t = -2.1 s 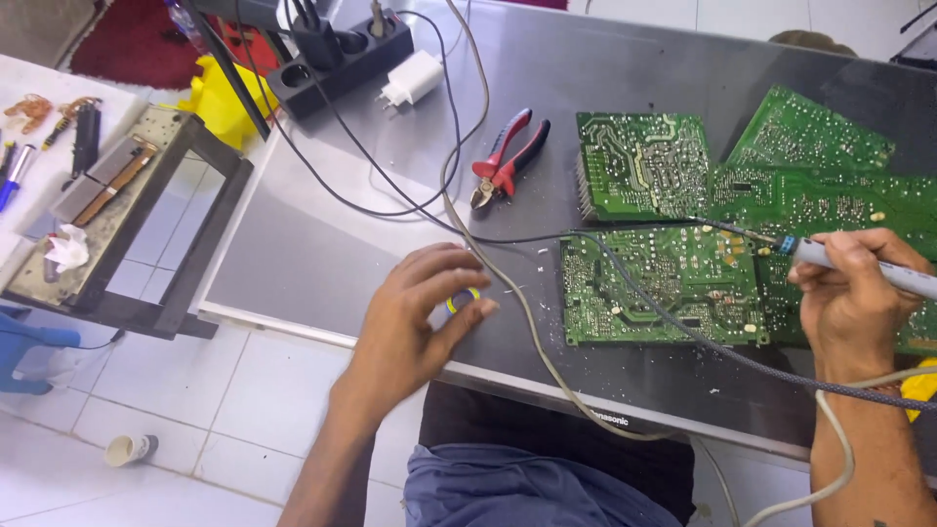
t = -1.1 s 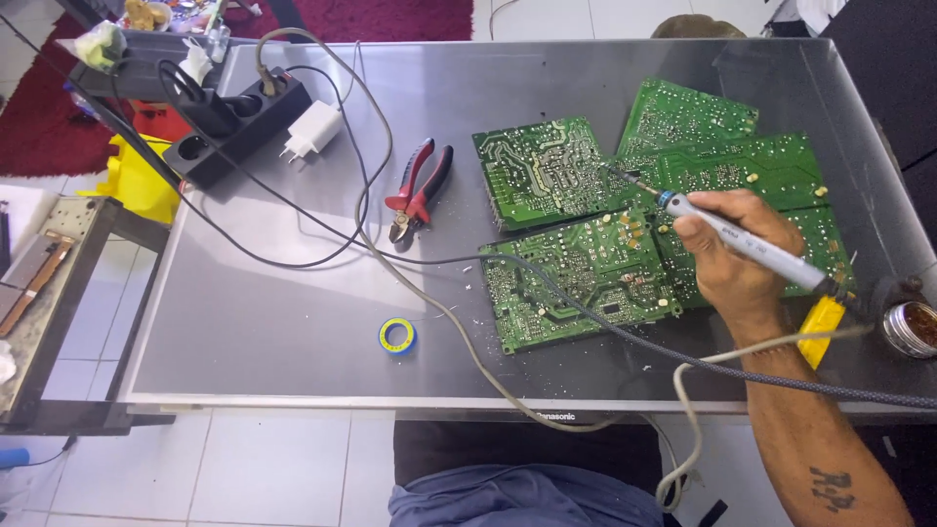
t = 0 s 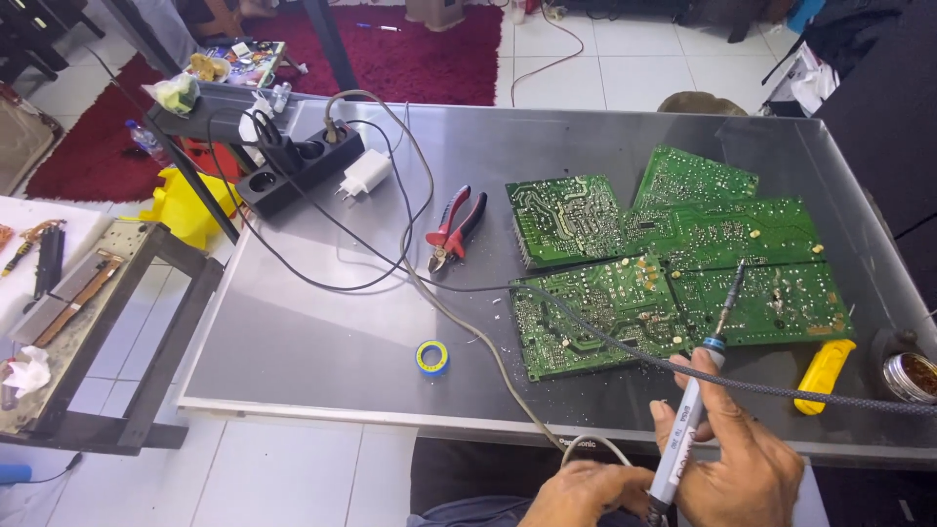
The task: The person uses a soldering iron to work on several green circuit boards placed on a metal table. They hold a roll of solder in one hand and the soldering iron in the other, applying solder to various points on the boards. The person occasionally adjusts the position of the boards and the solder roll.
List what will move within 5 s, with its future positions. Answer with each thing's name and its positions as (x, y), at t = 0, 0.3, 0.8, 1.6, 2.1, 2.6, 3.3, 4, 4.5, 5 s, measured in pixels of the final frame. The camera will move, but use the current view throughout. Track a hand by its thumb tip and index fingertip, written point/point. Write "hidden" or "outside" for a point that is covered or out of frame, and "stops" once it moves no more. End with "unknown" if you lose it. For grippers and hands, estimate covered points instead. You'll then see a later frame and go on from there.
grey soldering iron: (697, 388) (680, 393) (680, 402) (685, 407) (690, 405) (756, 400) (762, 408) (772, 411) (728, 413) (756, 433)
blue and yellow solder roll: (432, 357) (432, 357) (432, 357) (432, 357) (432, 357) (432, 357) (434, 354) (449, 379) (582, 446) (612, 459)
left hand: outside/(660, 483) (628, 514)/(616, 498) (571, 445)/(590, 439) (600, 453)/(590, 443) (635, 478)/(618, 460) (604, 489)/(595, 439) (458, 361)/(446, 325) (476, 379)/(460, 367) (618, 454)/(593, 435) (641, 476)/(634, 439)
right hand: (662, 400)/(702, 352) (645, 413)/(692, 346) (648, 425)/(687, 377) (644, 442)/(695, 384) (639, 427)/(685, 374) (704, 410)/(740, 387) (789, 418)/(752, 388) (764, 416)/(770, 395) (672, 446)/(717, 401) (695, 441)/(745, 418)

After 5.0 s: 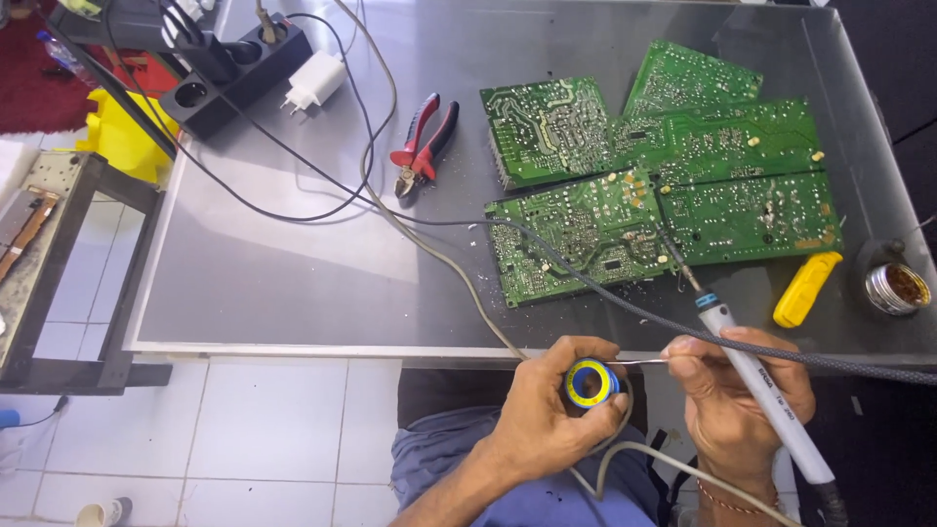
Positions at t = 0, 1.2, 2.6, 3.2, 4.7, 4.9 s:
grey soldering iron: (739, 351) (738, 293) (702, 301) stops
blue and yellow solder roll: (590, 384) (470, 287) (511, 280) stops
left hand: (619, 399)/(614, 362) (510, 281)/(496, 288) (544, 274)/(533, 272) stops
right hand: (676, 361)/(729, 337) (749, 304)/(724, 272) (683, 270)/(677, 279) stops

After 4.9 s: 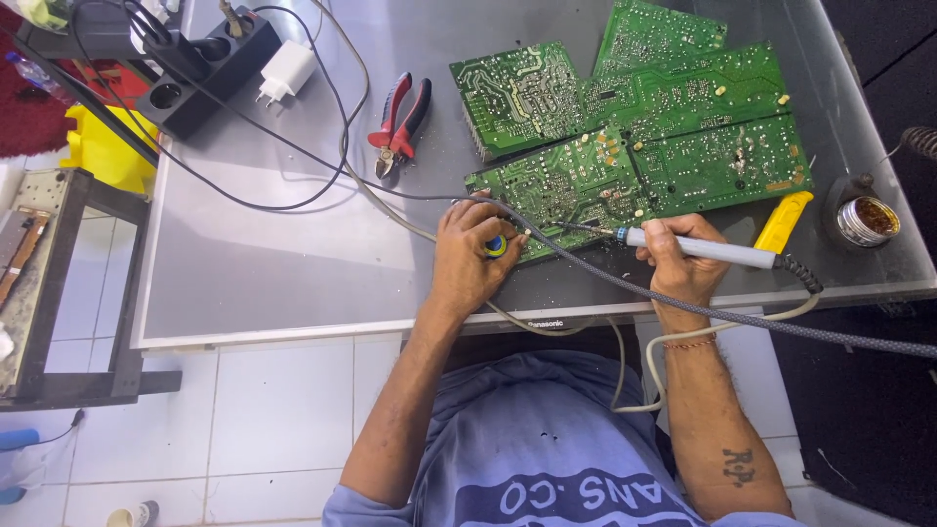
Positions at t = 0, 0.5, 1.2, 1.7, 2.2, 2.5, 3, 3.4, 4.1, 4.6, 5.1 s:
grey soldering iron: (672, 243) (672, 243) (694, 237) (686, 205) (671, 177) (654, 173) (648, 177) stops
blue and yellow solder roll: (495, 246) (493, 244) (486, 242) (488, 218) (481, 194) stops
left hand: (526, 238)/(516, 236) (527, 238)/(516, 237) (522, 231)/(508, 231) (519, 211)/(511, 210) (516, 187)/(503, 184) stops
right hand: (651, 220)/(648, 228) (652, 220)/(650, 229) (681, 215)/(673, 219) (663, 179)/(659, 187) (647, 155)/(644, 162) (634, 151)/(633, 157) (624, 156)/(623, 163) stops

